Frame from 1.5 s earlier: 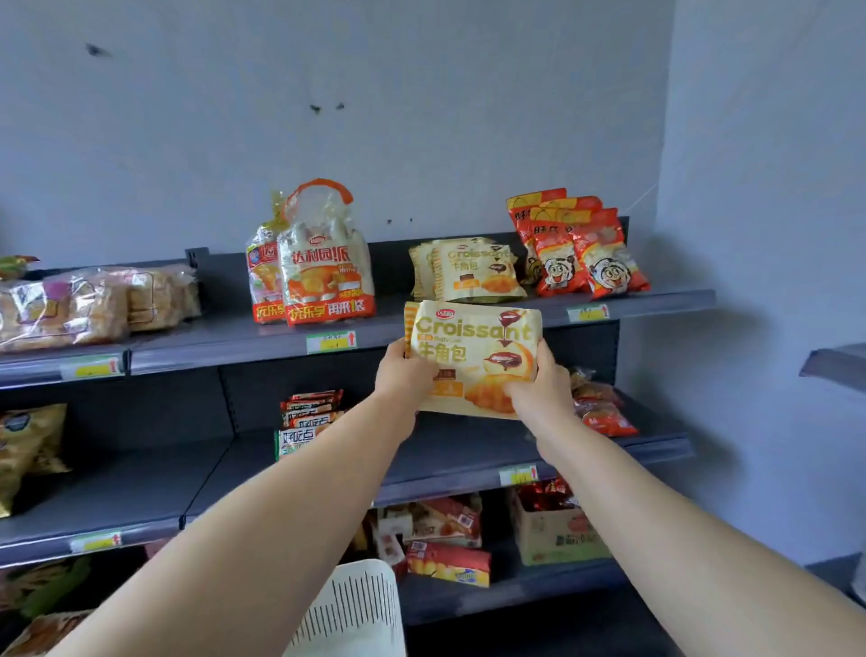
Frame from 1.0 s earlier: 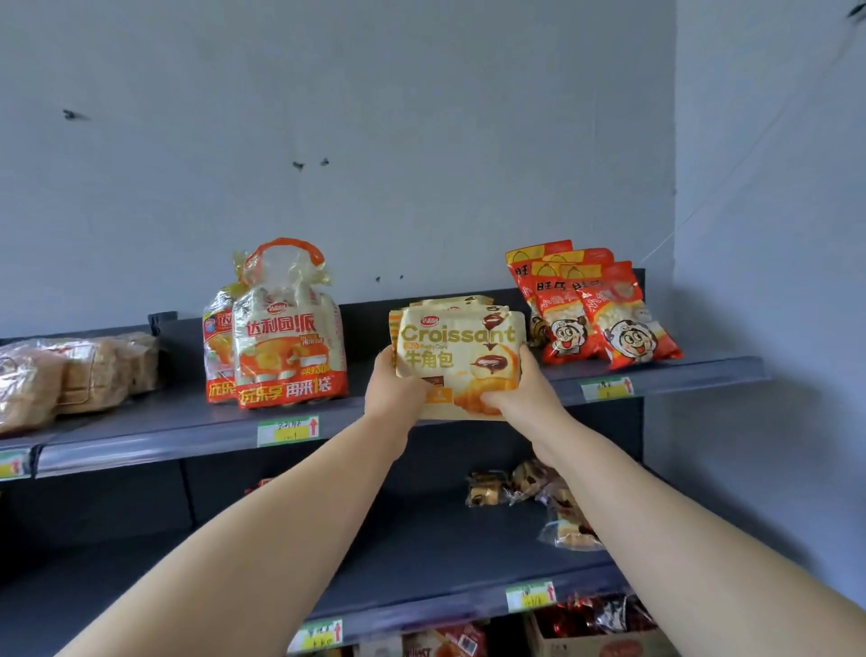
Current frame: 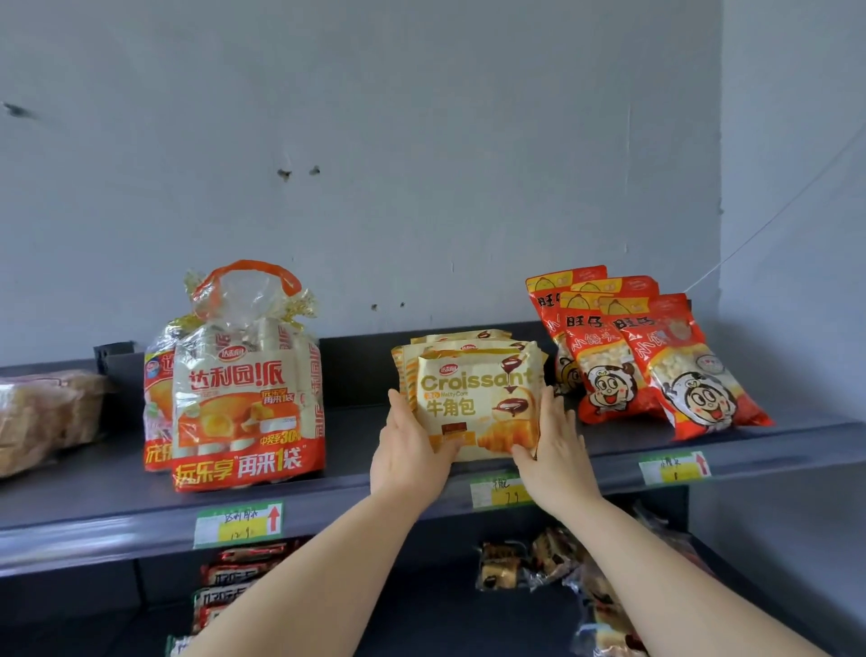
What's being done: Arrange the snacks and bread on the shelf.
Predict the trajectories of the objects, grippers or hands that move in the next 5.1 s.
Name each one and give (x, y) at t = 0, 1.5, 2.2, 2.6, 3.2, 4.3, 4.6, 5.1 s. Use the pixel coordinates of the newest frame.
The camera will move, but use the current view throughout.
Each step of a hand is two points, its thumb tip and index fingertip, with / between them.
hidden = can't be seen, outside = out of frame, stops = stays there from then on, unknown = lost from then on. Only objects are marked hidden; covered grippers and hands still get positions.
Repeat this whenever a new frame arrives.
left hand: (459, 436)/(391, 384) outside outside outside outside outside outside outside
right hand: (513, 439)/(551, 383) outside outside outside outside outside outside outside

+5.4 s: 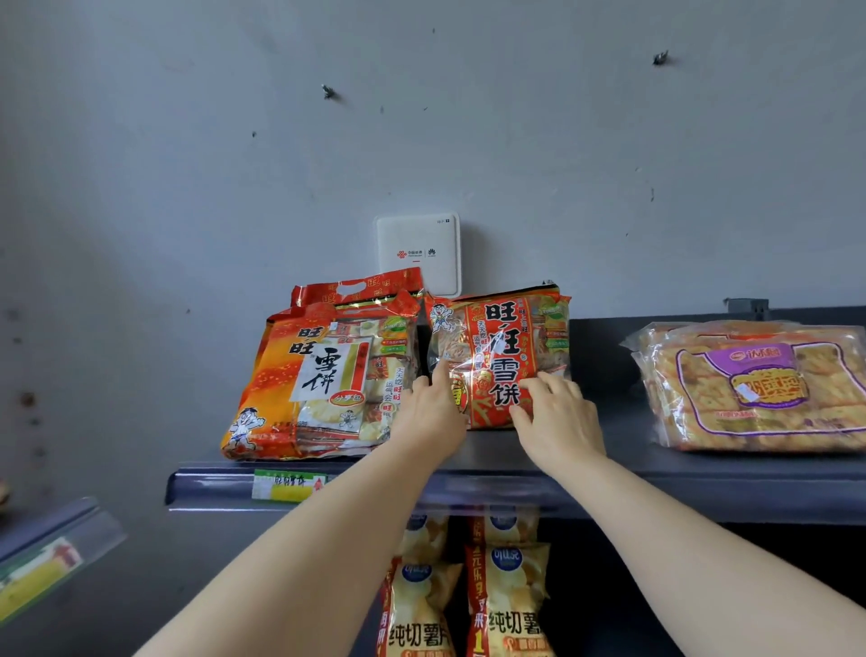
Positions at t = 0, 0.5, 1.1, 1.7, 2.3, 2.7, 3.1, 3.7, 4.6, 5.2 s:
large orange rice cracker bag: (326, 379) (331, 377) (339, 377) (352, 342) (359, 344) (361, 340) (350, 342) (345, 347) stops
left hand: (461, 411)/(440, 352) (335, 431)/(304, 394) (301, 438)/(266, 401) (316, 412)/(260, 358) (306, 423)/(282, 375) (314, 409)/(285, 370) (334, 414)/(277, 346) (448, 368)/(404, 334) (509, 393)/(464, 344) (515, 442)/(523, 414)
right hand: (511, 397)/(520, 375) (405, 428)/(422, 395) (353, 425)/(397, 370) (361, 413)/(410, 346) (378, 419)/(421, 364) (380, 396)/(426, 341) (368, 405)/(394, 347) (483, 390)/(515, 318) (545, 409)/(569, 356) (601, 455)/(607, 407)

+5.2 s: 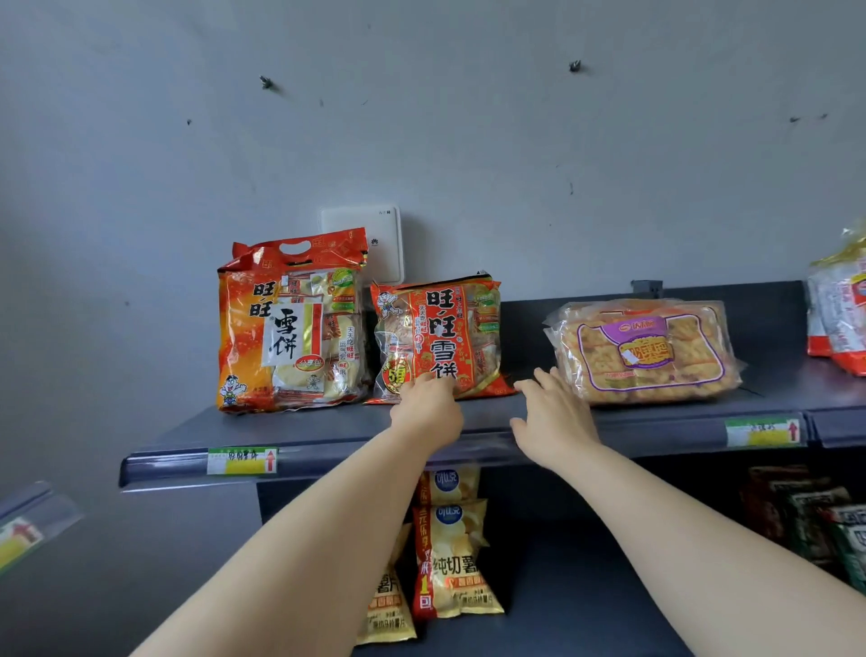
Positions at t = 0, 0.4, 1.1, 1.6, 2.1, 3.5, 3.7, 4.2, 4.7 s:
clear pastry pack with purple label: (647, 355) (647, 355) (647, 355) (647, 355) (647, 355) (649, 352) (649, 352) (676, 352) (691, 355)
left hand: (445, 406)/(453, 383) (460, 411)/(462, 389) (435, 367)/(403, 308) (423, 368)/(398, 306) (406, 372)/(394, 308) (634, 362)/(545, 350) (631, 362)/(578, 357) (667, 368)/(591, 347) (675, 384)/(623, 354)
right hand: (512, 411)/(519, 373) (534, 433)/(542, 392) (463, 337)/(510, 316) (441, 327)/(480, 318) (440, 332)/(486, 312) (681, 368)/(727, 323) (687, 362)/(725, 337) (718, 368)/(728, 343) (740, 367)/(747, 339)

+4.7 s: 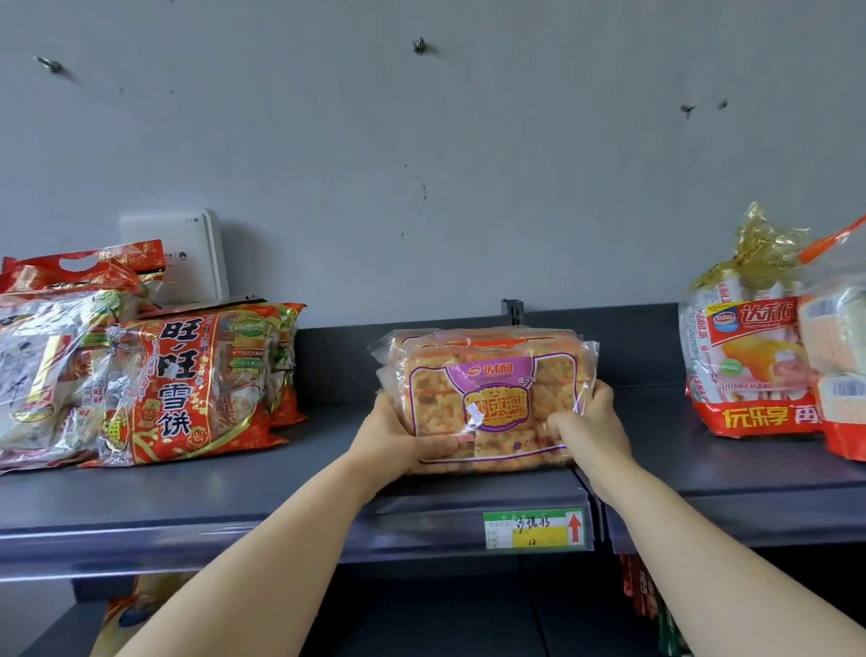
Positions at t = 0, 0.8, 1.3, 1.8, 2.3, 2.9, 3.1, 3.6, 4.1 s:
clear pastry pack with purple label: (492, 409) (470, 395) (471, 393) (463, 396) stops
pie bag with orange handle: (842, 363) (842, 363) (842, 363) (842, 363) (842, 363) (842, 363) (842, 363) (842, 363) outside
left hand: (458, 451)/(415, 405) (433, 441)/(404, 363) (408, 440)/(404, 360) (425, 530)/(438, 467) outside outside outside outside outside/(804, 362)
right hand: (553, 425)/(575, 386) (521, 422)/(563, 345) (540, 436)/(569, 372) (581, 538)/(607, 481) outside outside outside outside outside

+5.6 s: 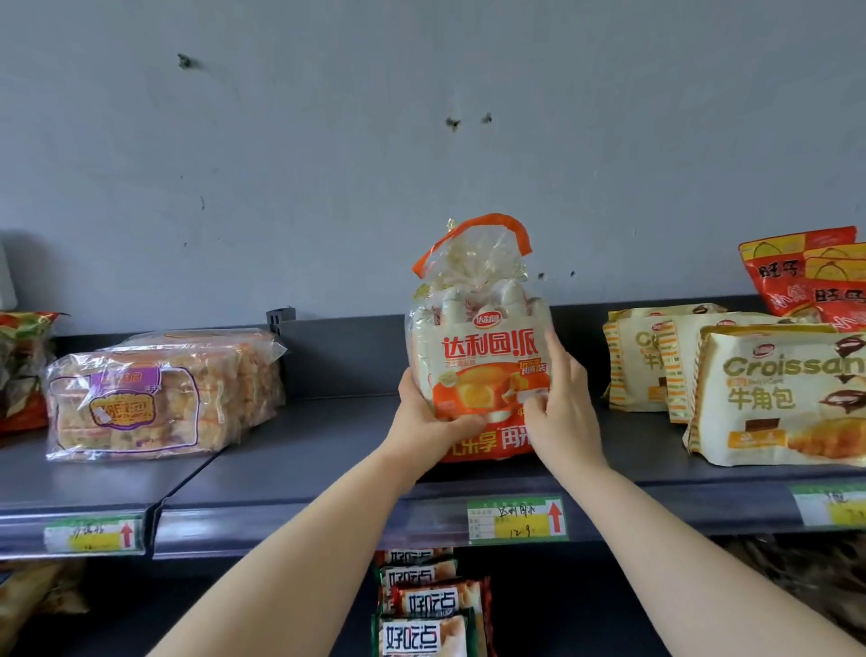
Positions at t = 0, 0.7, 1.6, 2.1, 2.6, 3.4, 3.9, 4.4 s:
pie bag with orange handle: (483, 373) (473, 367) (535, 315) (578, 299) (497, 349) (480, 324) stops
strawberry pie bag with gold top: hidden hidden (445, 352) (471, 358) (329, 372) (478, 369) (480, 373) (480, 366)
left hand: (485, 419)/(436, 371) (464, 412)/(393, 372) (442, 343)/(425, 338) (470, 353)/(428, 364) (305, 366)/(276, 375) (451, 356)/(439, 364) (430, 350)/(427, 359) (436, 390)/(397, 357)
right hand: (522, 385)/(548, 325) (517, 412)/(531, 333) (575, 319)/(606, 304) (612, 309)/(657, 288) (518, 354)/(554, 342) (535, 323)/(527, 334) (530, 344)/(560, 333) (517, 405)/(555, 355)

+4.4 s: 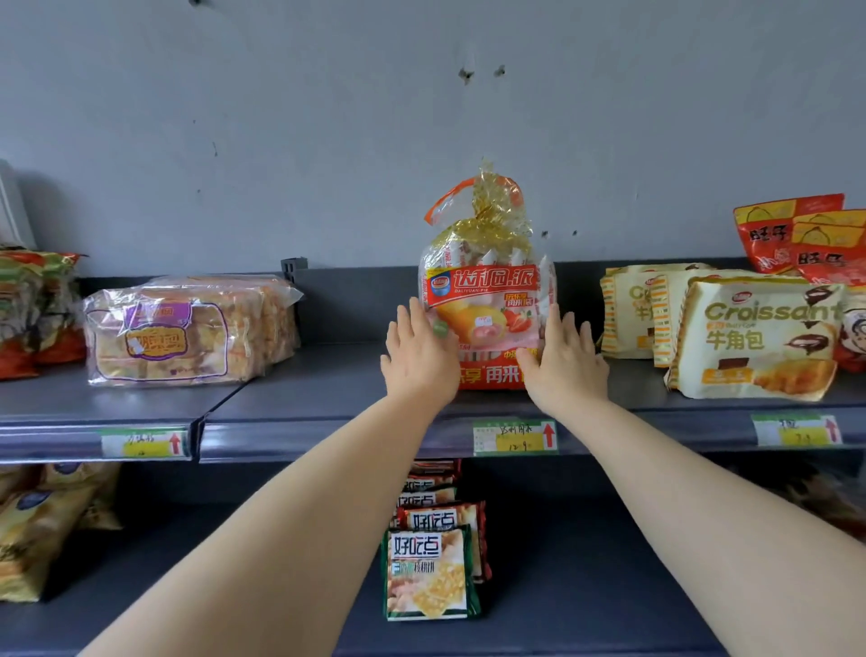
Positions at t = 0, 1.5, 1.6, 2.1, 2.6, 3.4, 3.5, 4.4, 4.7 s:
cream croissant pack: (758, 339) (793, 337) (783, 335) (783, 333) (776, 333) (762, 326) (762, 327) (774, 325) (785, 324)
cream croissant pack: (629, 310) (629, 310) (629, 310) (629, 310) (629, 310) (667, 272) (663, 273) (676, 273) hidden
left hand: (447, 328)/(411, 299) (732, 348)/(666, 309) (729, 344)/(656, 310) (741, 305)/(692, 304) (766, 321)/(674, 294) (632, 250)/(625, 249) (624, 266)/(618, 264) (653, 237)/(642, 250) (776, 321)/(714, 259)
right hand: (520, 343)/(555, 300) (848, 387)/(862, 349) (835, 374)/(851, 341) (819, 323)/(840, 304) (793, 353)/(774, 313) (731, 359)/(741, 259) (731, 360)/(738, 260) (745, 352)/(838, 254) (780, 349)/(843, 271)

